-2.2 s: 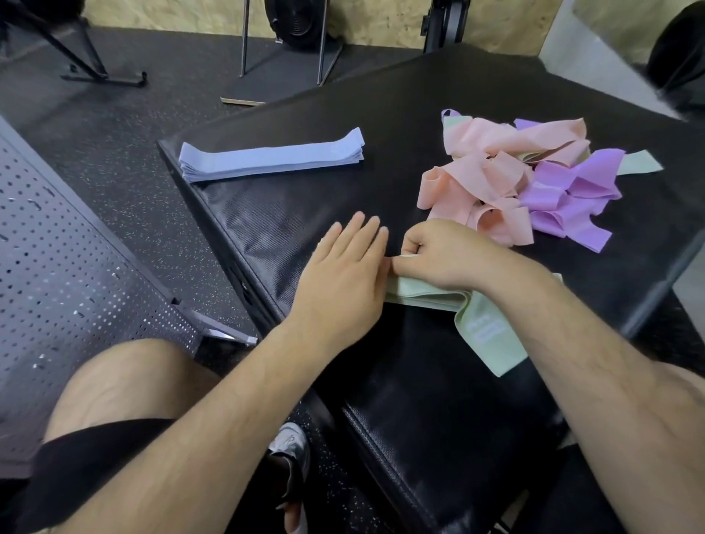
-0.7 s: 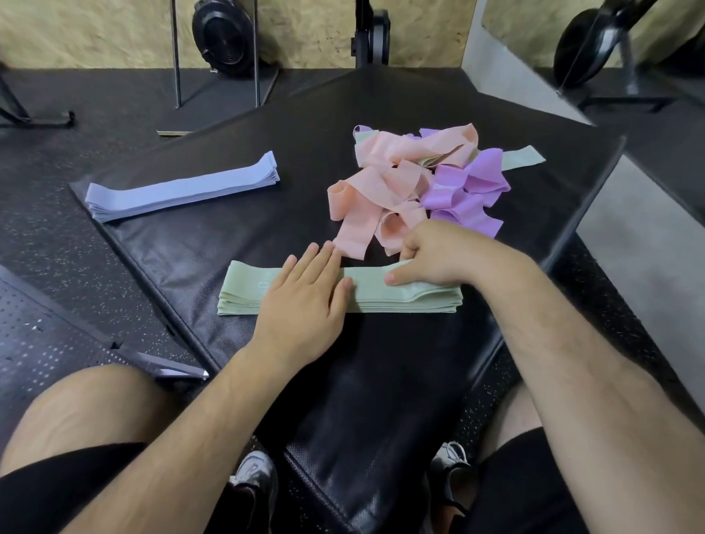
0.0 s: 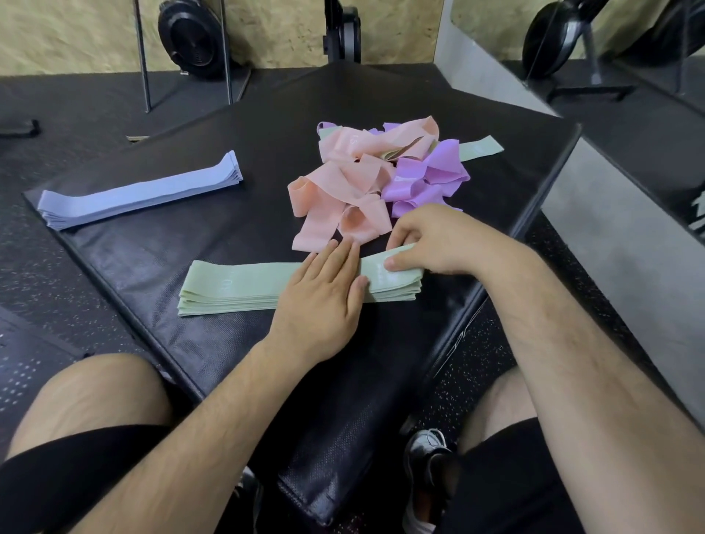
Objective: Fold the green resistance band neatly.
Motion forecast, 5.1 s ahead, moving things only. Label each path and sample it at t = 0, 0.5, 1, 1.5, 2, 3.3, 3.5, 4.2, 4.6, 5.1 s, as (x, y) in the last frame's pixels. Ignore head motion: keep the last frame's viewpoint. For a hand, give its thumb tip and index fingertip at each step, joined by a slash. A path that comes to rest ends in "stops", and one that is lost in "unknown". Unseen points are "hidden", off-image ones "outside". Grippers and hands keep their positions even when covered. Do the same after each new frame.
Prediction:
green resistance band: (289, 280) (287, 279) (282, 278) (314, 283) stops
green resistance band: (479, 148) (479, 148) (479, 148) (479, 148) (479, 148) (446, 80) (425, 26) (329, 28) (302, 374) (285, 374)
left hand: (357, 275)/(348, 246) (366, 280)/(350, 247) (389, 299)/(379, 252) (408, 260)/(399, 224) (456, 171)/(455, 155) (445, 60)/(449, 65) outside outside (236, 250)/(235, 229) (231, 298)/(230, 283)
right hand: (385, 264)/(390, 255) (405, 270)/(407, 261) (394, 303)/(380, 259) (411, 253)/(396, 218) (477, 177)/(464, 141) (463, 106)/(464, 45) (447, 36)/outside outside (270, 274)/(285, 256) (277, 302)/(272, 281)

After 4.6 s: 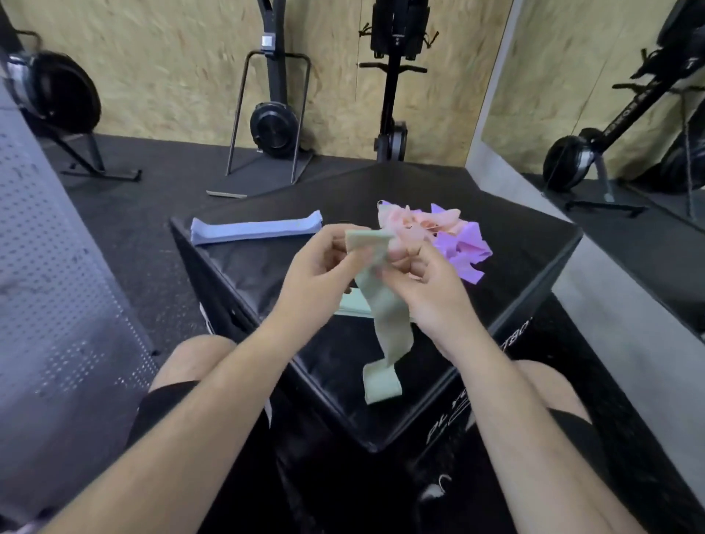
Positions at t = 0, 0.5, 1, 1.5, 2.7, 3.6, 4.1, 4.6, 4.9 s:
green resistance band: (390, 319) (361, 344) (360, 335) (373, 301) (371, 308) (372, 305) (370, 300) (350, 297) (350, 297)
left hand: (367, 251)/(369, 241) (334, 290)/(335, 281) (331, 288)/(330, 276) (304, 256)/(303, 254) (321, 289)/(315, 276) (360, 292)/(354, 278) (363, 296)/(356, 279) (403, 305)/(399, 287) (406, 305)/(400, 287)
right hand: (377, 268)/(385, 261) (358, 300)/(356, 287) (339, 291)/(340, 299) (326, 267)/(341, 282) (324, 284)/(344, 297) (361, 296)/(392, 294) (396, 298)/(417, 301) (413, 296)/(420, 293) (432, 297)/(432, 292)

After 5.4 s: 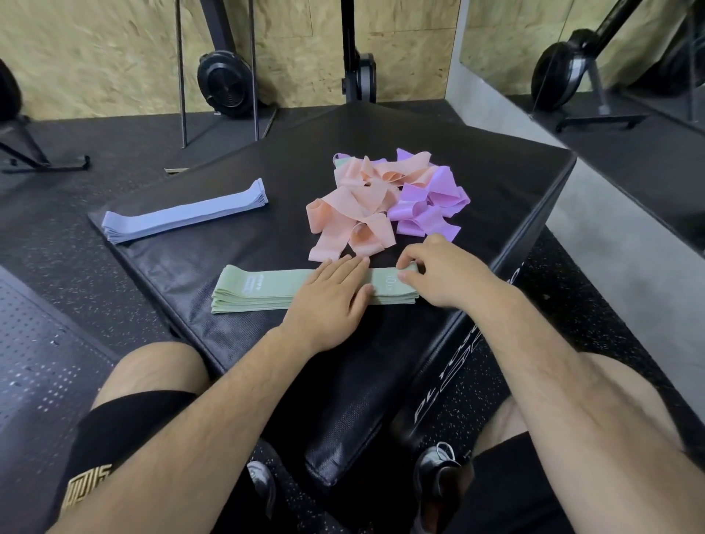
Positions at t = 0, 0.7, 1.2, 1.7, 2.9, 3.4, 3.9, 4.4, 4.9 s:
green resistance band: (297, 283) (326, 283) (326, 283) (326, 283) (326, 283) (326, 283) (326, 283) hidden hidden
green resistance band: (340, 161) (340, 161) (342, 161) (343, 165) outside (258, 129) (313, 305) (336, 276) (324, 273)
left hand: (366, 285)/(362, 261) (335, 184)/(344, 188) (328, 161)/(325, 167) (330, 142)/(328, 135) outside outside (230, 223)/(241, 244) (225, 244)/(227, 256) (229, 252)/(228, 247)
right hand: (400, 269)/(400, 269) (353, 181)/(344, 173) (349, 185)/(345, 171) (352, 167)/(348, 157) outside outside (253, 249)/(265, 266) (278, 252)/(297, 270) (290, 265)/(324, 261)

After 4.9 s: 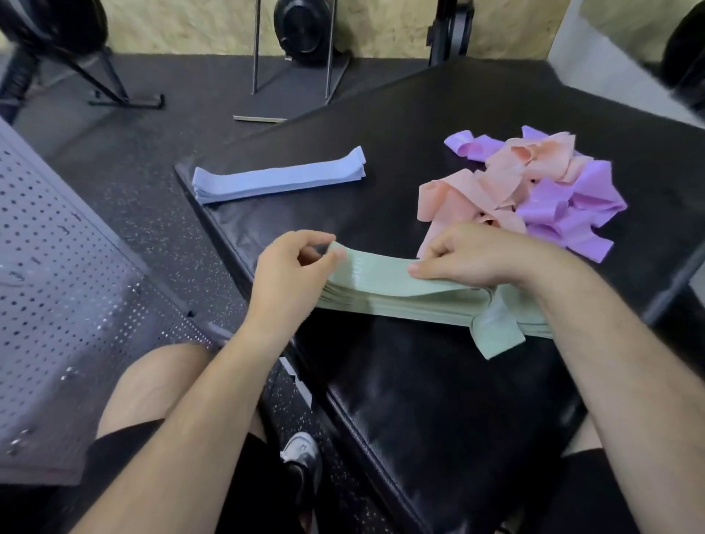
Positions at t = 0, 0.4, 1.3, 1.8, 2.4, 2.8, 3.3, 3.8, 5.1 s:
green resistance band: (446, 284) (443, 289) (441, 283) (407, 281) (407, 282) (405, 284) (434, 295) (426, 293) hidden
left hand: (339, 244)/(336, 236) (333, 254)/(334, 248) (404, 282)/(394, 260) (471, 298)/(474, 267) (467, 300)/(469, 272) (474, 303)/(475, 274) (439, 319)/(444, 263) (409, 311)/(422, 264) (392, 334)/(412, 286)
right hand: (407, 269)/(453, 272) (400, 273)/(443, 279) (458, 279)/(499, 277) (475, 291)/(505, 280) (539, 293)/(542, 286) (540, 300)/(546, 301) (467, 326)/(466, 267) (456, 323)/(444, 274) (456, 327)/(465, 291)

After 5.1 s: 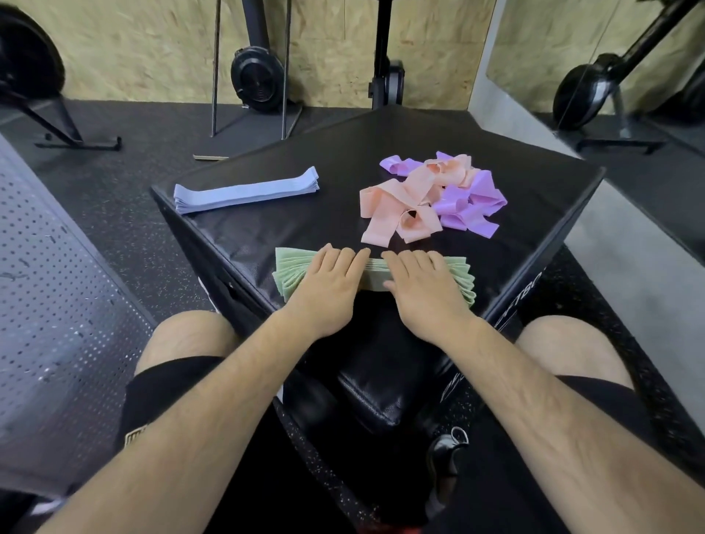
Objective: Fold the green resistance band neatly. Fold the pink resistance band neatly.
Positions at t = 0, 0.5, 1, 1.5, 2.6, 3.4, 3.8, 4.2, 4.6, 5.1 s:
stack of green resistance bands: (374, 274) (379, 277) (373, 270) (354, 264) (268, 206) (267, 209) (262, 212) stops
pink resistance band: (398, 210) (398, 210) (398, 210) (398, 210) (398, 210) (398, 210) (398, 210) (394, 200) (402, 209) (413, 220)
left hand: (344, 289)/(357, 255) (318, 282)/(309, 269) (297, 278)/(288, 266) (273, 266)/(267, 255) (211, 213)/(205, 214) (210, 208)/(202, 211) (325, 211)/(322, 202) (381, 214)/(382, 200) (405, 231)/(399, 215) (393, 220)/(403, 211)
right hand: (390, 280)/(394, 255) (436, 287)/(447, 275) (442, 279)/(452, 270) (429, 255)/(427, 256) (324, 189)/(334, 179) (320, 195)/(328, 192) (360, 202)/(362, 193) (409, 212)/(404, 211) (424, 209)/(413, 200) (427, 208)/(429, 195)

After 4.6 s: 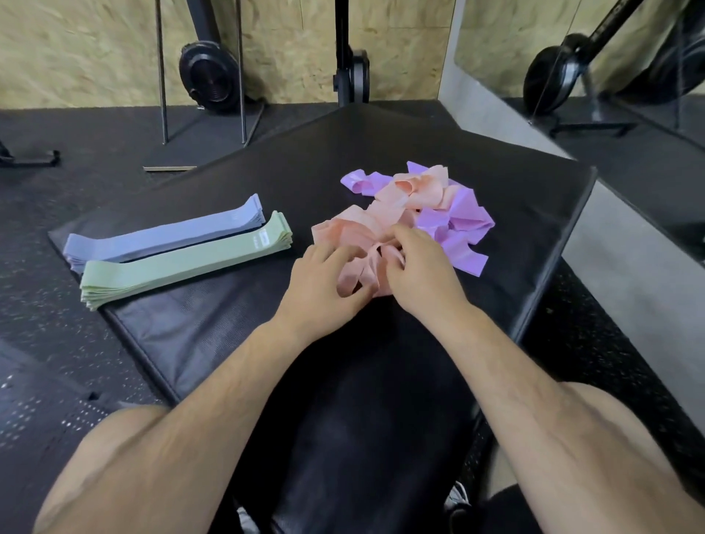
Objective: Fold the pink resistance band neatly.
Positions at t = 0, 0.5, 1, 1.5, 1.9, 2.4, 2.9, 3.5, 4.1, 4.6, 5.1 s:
pink resistance band: (366, 253) (378, 282) (388, 300) (349, 294) (347, 278) (358, 310) (340, 302) (351, 300) (365, 181) (350, 194) (385, 209)
left hand: (372, 285)/(364, 261) (353, 282)/(364, 271) (390, 315)/(386, 272) (330, 273)/(334, 264) (305, 271)/(308, 255) (375, 301)/(353, 262) (324, 271)/(329, 274) (344, 238)/(348, 241) outside outside (355, 145)/(359, 156)
right hand: (395, 253)/(380, 240) (396, 268)/(397, 252) (410, 243)/(387, 261) (367, 298)/(363, 249) (391, 265)/(386, 252) (378, 288)/(365, 265) (370, 290)/(365, 263) (366, 239)/(353, 210) (370, 19)/outside (347, 47)/(345, 24) (370, 78)/(390, 43)

